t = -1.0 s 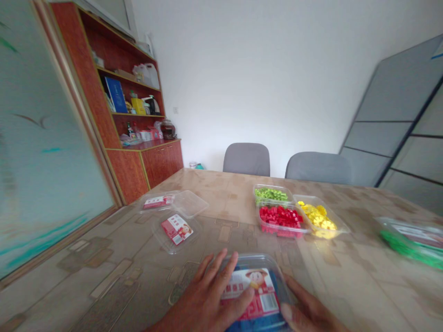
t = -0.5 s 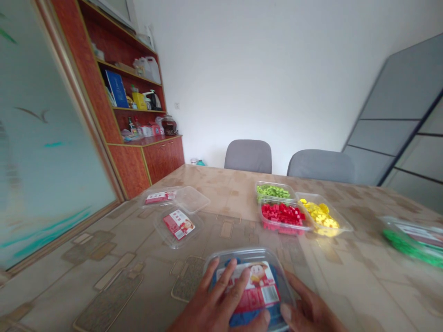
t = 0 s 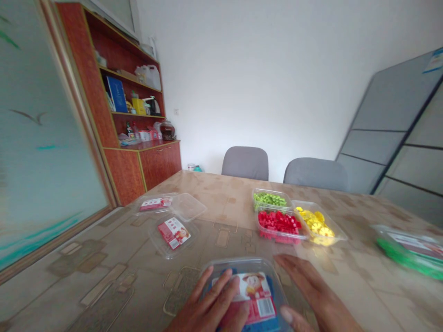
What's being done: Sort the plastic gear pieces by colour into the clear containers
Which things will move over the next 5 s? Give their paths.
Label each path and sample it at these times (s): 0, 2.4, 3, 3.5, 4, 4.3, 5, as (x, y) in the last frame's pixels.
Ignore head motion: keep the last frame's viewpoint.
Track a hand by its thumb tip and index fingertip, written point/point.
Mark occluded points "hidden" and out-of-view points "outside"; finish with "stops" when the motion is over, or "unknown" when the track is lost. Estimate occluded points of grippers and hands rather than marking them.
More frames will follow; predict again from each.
lidded clear container of blue pieces: (245, 297) outside stops
clear container of red pieces: (280, 224) (280, 224) (280, 224) (280, 224) (280, 224) (277, 224) (262, 254)

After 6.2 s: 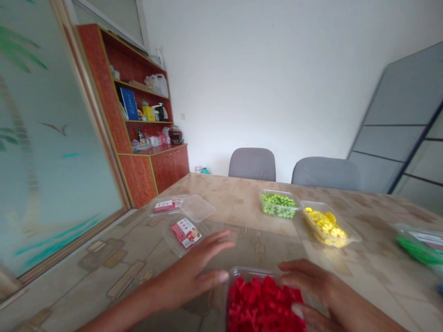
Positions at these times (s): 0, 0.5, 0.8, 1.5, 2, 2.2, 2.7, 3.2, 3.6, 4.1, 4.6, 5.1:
clear container of red pieces: (267, 303) (265, 302) (266, 303) (266, 306) (272, 315) stops
clear lid with red and white label: (186, 232) (187, 234) (189, 240) (208, 245) (232, 235) (252, 261) (270, 297) (271, 309) (270, 288) (246, 252) (252, 241) (272, 306)
left hand: (222, 273)/(231, 244) (177, 228)/(177, 223) (173, 231)/(172, 232) (187, 227)/(193, 210) (198, 229)/(202, 203) (214, 250)/(213, 217) (232, 301)/(230, 247) (231, 315)/(232, 265) (229, 278)/(223, 236) (218, 241)/(212, 220) (220, 246)/(217, 224) (233, 303)/(228, 255)
right hand: (294, 310)/(274, 288) (292, 307)/(274, 288) (296, 308)/(277, 293) (290, 300)/(275, 283) (296, 266)/(284, 237) (301, 262)/(286, 236) (291, 263)/(283, 268) (288, 270)/(286, 286) (305, 251)/(291, 249) (279, 294)/(283, 295) (288, 289)/(292, 294) (288, 268)/(297, 286)

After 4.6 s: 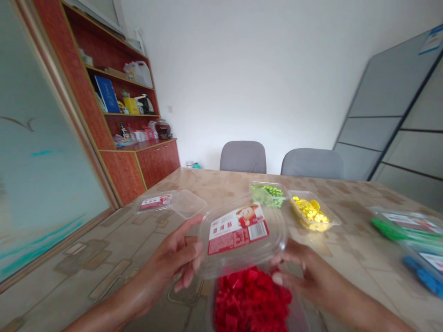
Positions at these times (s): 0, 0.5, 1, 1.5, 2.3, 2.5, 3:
clear lid with red and white label: (239, 231) (258, 290) (256, 295) stops
left hand: (205, 239)/(204, 217) (220, 291)/(217, 246) (216, 312)/(212, 255) (223, 271)/(223, 256) (223, 261)/(227, 260) (223, 260)/(229, 257) outside/(262, 295)
right hand: (272, 274)/(276, 278) (273, 254)/(281, 270) (271, 257)/(281, 270) (267, 256)/(282, 271) unknown

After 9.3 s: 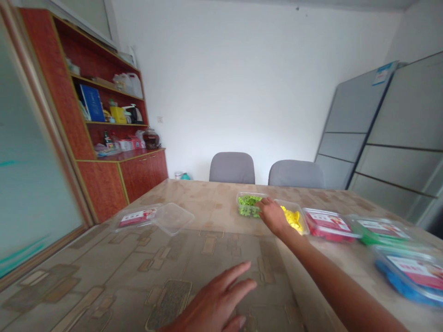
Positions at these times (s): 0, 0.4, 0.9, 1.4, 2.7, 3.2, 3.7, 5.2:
clear container of light green pieces: (251, 205) (237, 218) (227, 248) (225, 294) (217, 301) (218, 305) (221, 309) (223, 331)
clear lid with red and white label: (137, 218) (137, 218) (137, 218) (137, 218) hidden (138, 231) (148, 262) (225, 311)
left hand: (235, 321)/(257, 288) (216, 269)/(222, 230) (212, 280)/(211, 228) outside/(215, 251) unknown
right hand: (259, 211)/(258, 209) (246, 223)/(243, 224) (244, 274)/(234, 222) outside/(230, 256) (237, 287)/(226, 288) (240, 287)/(234, 292) (248, 269)/(240, 270) (254, 280)/(248, 276)

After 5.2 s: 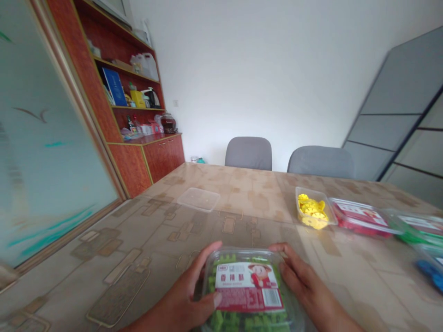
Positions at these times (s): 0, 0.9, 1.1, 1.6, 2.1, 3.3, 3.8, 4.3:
clear container of light green pieces: (248, 301) (251, 300) (250, 301) (251, 302) (251, 301) (248, 300) (252, 296) (241, 293)
left hand: (220, 294)/(222, 249) (218, 252)/(220, 264) (220, 254)/(218, 266) (228, 282)/(239, 259) outside/(250, 271) outside/(253, 328) outside outside/(238, 325)
right hand: (277, 261)/(269, 257) (271, 247)/(278, 266) (271, 246)/(277, 264) (270, 246)/(274, 264) (287, 307)/(268, 271) (287, 303)/(275, 269) (296, 284)/(281, 253) outside/(235, 262)

